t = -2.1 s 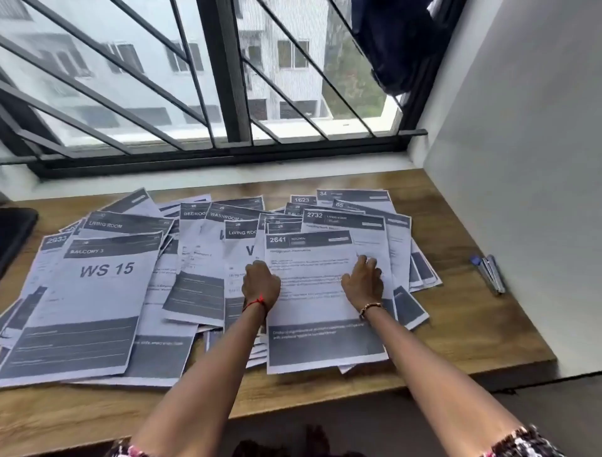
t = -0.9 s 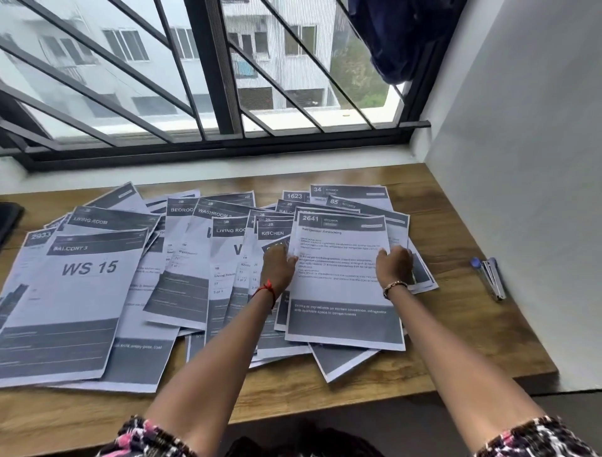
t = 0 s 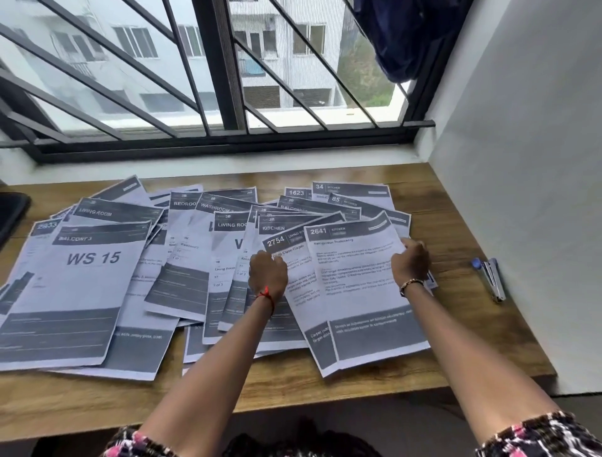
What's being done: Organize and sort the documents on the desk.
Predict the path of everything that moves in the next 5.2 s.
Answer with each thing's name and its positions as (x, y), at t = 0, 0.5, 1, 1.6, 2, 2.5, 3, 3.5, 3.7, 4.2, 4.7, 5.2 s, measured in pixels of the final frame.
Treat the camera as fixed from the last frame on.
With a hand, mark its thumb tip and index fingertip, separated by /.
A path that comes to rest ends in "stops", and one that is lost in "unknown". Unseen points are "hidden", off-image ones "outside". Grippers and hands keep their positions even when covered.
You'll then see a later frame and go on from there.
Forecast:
stack of numbered printed sheets: (362, 285) (339, 295) (337, 292) (312, 280) (313, 282) (315, 276) (312, 273) (326, 275) (328, 276) (333, 271) (341, 278) (325, 280)
printed sheet 2754: (315, 287) (324, 289) hidden hidden hidden hidden hidden hidden hidden hidden (301, 289) hidden
left hand: (275, 255)/(272, 262) (292, 274)/(279, 257) (289, 268)/(292, 254) (259, 277)/(255, 274) (257, 273)/(265, 271) (254, 267)/(252, 259) (251, 269)/(251, 271) (239, 271)/(235, 264) (255, 267)/(251, 256) (285, 266)/(288, 264) (280, 266)/(265, 253) (291, 276)/(272, 246)
right hand: (405, 256)/(400, 241) (360, 255)/(368, 248) (366, 255)/(367, 250) (348, 259)/(353, 256) (349, 261)/(353, 258) (356, 259)/(359, 255) (361, 257)/(361, 248) (370, 261)/(370, 249) (373, 262)/(372, 252) (379, 267)/(376, 258) (388, 271)/(382, 262) (366, 270)/(358, 263)

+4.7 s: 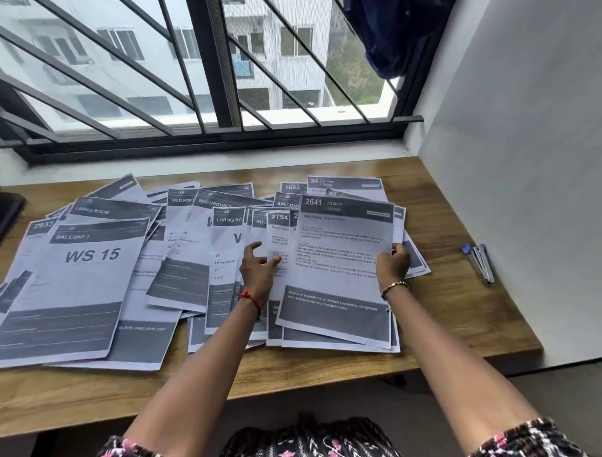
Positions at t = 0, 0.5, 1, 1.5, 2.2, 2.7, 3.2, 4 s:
stack of numbered printed sheets: (339, 268) (324, 269) (316, 266) (312, 265) (292, 272) (289, 272) (290, 273) (291, 283)
printed sheet 85: (395, 234) (395, 234) (395, 234) (395, 234) (395, 234) (373, 250) (367, 166) (283, 274)
left hand: (280, 257)/(264, 245) (292, 265)/(271, 238) (282, 266)/(273, 242) (281, 274)/(284, 253) (255, 285)/(261, 267) (251, 287)/(256, 269) (252, 287)/(259, 270) (249, 258)/(256, 263)
right hand: (384, 258)/(378, 250) (362, 259)/(355, 252) (356, 255)/(351, 240) (348, 251)/(345, 229) (382, 262)/(404, 256) (385, 258)/(406, 243) (396, 160)/(396, 153) (317, 260)/(320, 263)

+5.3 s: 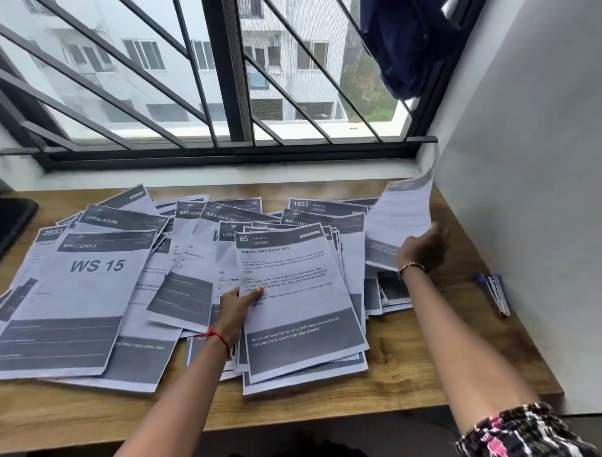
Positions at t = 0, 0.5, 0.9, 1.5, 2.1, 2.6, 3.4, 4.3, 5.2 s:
printed sheet 34: (400, 224) (341, 190) (288, 298) (287, 300) (289, 298) (289, 300) hidden hidden hidden
printed sheet 1623: (334, 212) (334, 212) (334, 212) (334, 212) (360, 242) (442, 165) (284, 304) (293, 307) (292, 309)
printed sheets headed 2763: hidden hidden (390, 254) (390, 254) (390, 254) (390, 254) (390, 254) (394, 255) (408, 234)
left hand: (265, 291)/(262, 288) (255, 271)/(251, 282) (256, 283)/(254, 286) (260, 296)/(259, 290) (260, 295)/(258, 290) (261, 295)/(259, 289) (259, 290)/(256, 288) (259, 301)/(257, 290) (259, 302)/(254, 293)
right hand: (428, 240)/(434, 227) (381, 216)/(388, 206) (337, 282)/(338, 277) (381, 269)/(386, 269) (386, 253)/(383, 257) (454, 222)/(451, 221) (339, 280)/(339, 283) (397, 284)/(435, 272) (445, 261)/(443, 268)

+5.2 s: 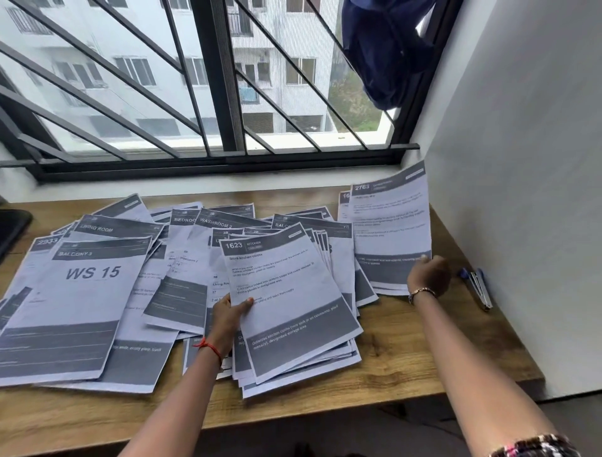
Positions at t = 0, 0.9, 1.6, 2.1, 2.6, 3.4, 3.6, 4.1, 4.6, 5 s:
stack of numbered printed sheets: (287, 303) (288, 315) (290, 295) (254, 279) (187, 219) (163, 264) (155, 302) (125, 322) (109, 307) (158, 276)
printed sheet 1623: (285, 300) (269, 301) hidden hidden hidden hidden hidden hidden hidden hidden
printed sheets headed 2763: (391, 231) (304, 258) (282, 291) (225, 280) (108, 226) (44, 287) (32, 330) outside outside (68, 281)
left hand: (253, 303)/(249, 295) (242, 289)/(249, 292) (255, 304)/(244, 283) (214, 293)/(214, 268) (144, 245)/(143, 231) (110, 274)/(110, 257) (102, 303)/(101, 281) (57, 334)/(69, 309) (43, 316)/(45, 307) (65, 323)/(66, 301)
right hand: (429, 258)/(428, 265) (348, 278)/(349, 272) (322, 279)/(343, 275) (279, 263)/(280, 251) (220, 219)/(228, 202) (187, 265)/(206, 244) (184, 297)/(186, 286) (164, 314)/(166, 298) (150, 302)/(145, 285) (185, 282)/(184, 268)

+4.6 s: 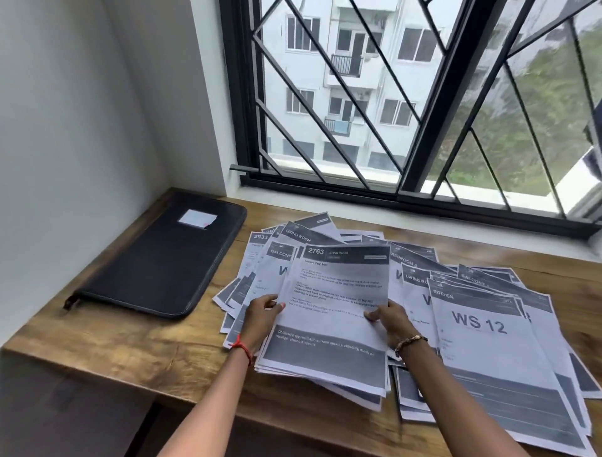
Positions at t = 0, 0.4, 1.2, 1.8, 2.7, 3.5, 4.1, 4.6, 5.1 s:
stack of numbered printed sheets: (331, 314) (366, 297) (383, 285) (344, 279) (354, 292) (336, 282) (337, 284) (334, 283) (330, 282)
printed sheets headed 2763: (331, 314) (366, 297) (383, 285) (344, 279) (354, 292) (336, 282) (337, 284) (334, 283) hidden
printed sheet 2933: (252, 256) (252, 256) (252, 256) (252, 256) (252, 256) (265, 273) (247, 226) (263, 209) (320, 284)
WS 15 balcony sheet: (268, 292) (291, 298) (358, 297) stops
WS living room sheet: (306, 237) (306, 237) (296, 279) (292, 274) (308, 286) hidden hidden hidden hidden
left hand: (282, 305)/(276, 296) (288, 315)/(285, 295) (298, 289)/(291, 271) (264, 287)/(277, 268) (289, 291)/(301, 278) (251, 274)/(249, 269) (216, 203)/(219, 202) (223, 199)/(225, 199) (291, 255)/(291, 250)
right hand: (368, 321)/(364, 304) (393, 310)/(395, 297) (406, 296)/(413, 286) (369, 288)/(371, 278) (383, 299)/(384, 288) (361, 287)/(364, 277) (360, 288)/(363, 279) (360, 284)/(361, 276) (365, 271)/(357, 269)

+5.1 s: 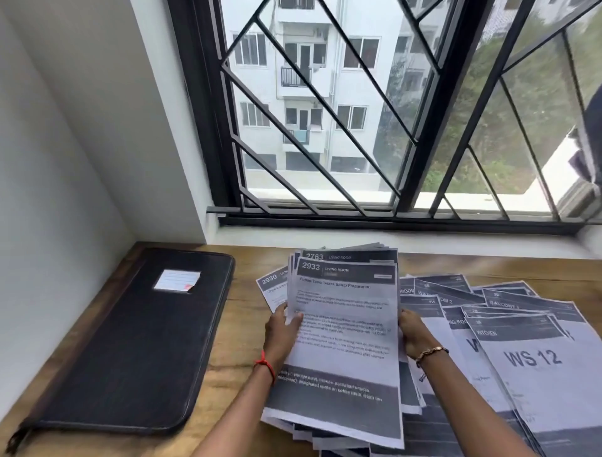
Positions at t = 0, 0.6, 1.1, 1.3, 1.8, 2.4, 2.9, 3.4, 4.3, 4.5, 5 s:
stack of numbered printed sheets: (348, 335) (329, 332) (368, 321) (371, 319) (368, 323) (368, 318) (371, 336) (368, 364) (386, 359) stops
printed sheet 2933: (340, 344) (328, 331) (367, 319) (370, 318) (368, 322) (369, 319) hidden hidden hidden hidden hidden
printed sheet 2930: (277, 290) (277, 290) (294, 272) (295, 266) (260, 244) (236, 219) (358, 345) (385, 377) (395, 365) (393, 363) (389, 364)
single printed sheet 2763: (274, 371) (274, 371) (274, 371) (274, 371) (274, 371) (274, 371) hidden hidden (277, 356) (274, 356) (270, 356)
left hand: (301, 314)/(298, 305) (272, 311)/(280, 323) (279, 304)/(283, 299) (277, 293)/(278, 292) (205, 240)/(208, 236) (172, 235)/(169, 227) (289, 285)/(294, 285) (315, 319)/(304, 304) (261, 326)/(264, 325) (258, 328)/(250, 317) (281, 345)/(258, 323)
right hand: (386, 316)/(376, 315) (356, 321)/(352, 313) (393, 325)/(387, 313) (396, 325)/(390, 315) (396, 326)/(394, 315) (398, 320)/(399, 309) (396, 330)/(389, 315) (404, 313)/(388, 317) (421, 362)/(420, 347) (419, 360)/(420, 345) (413, 355)/(413, 339)

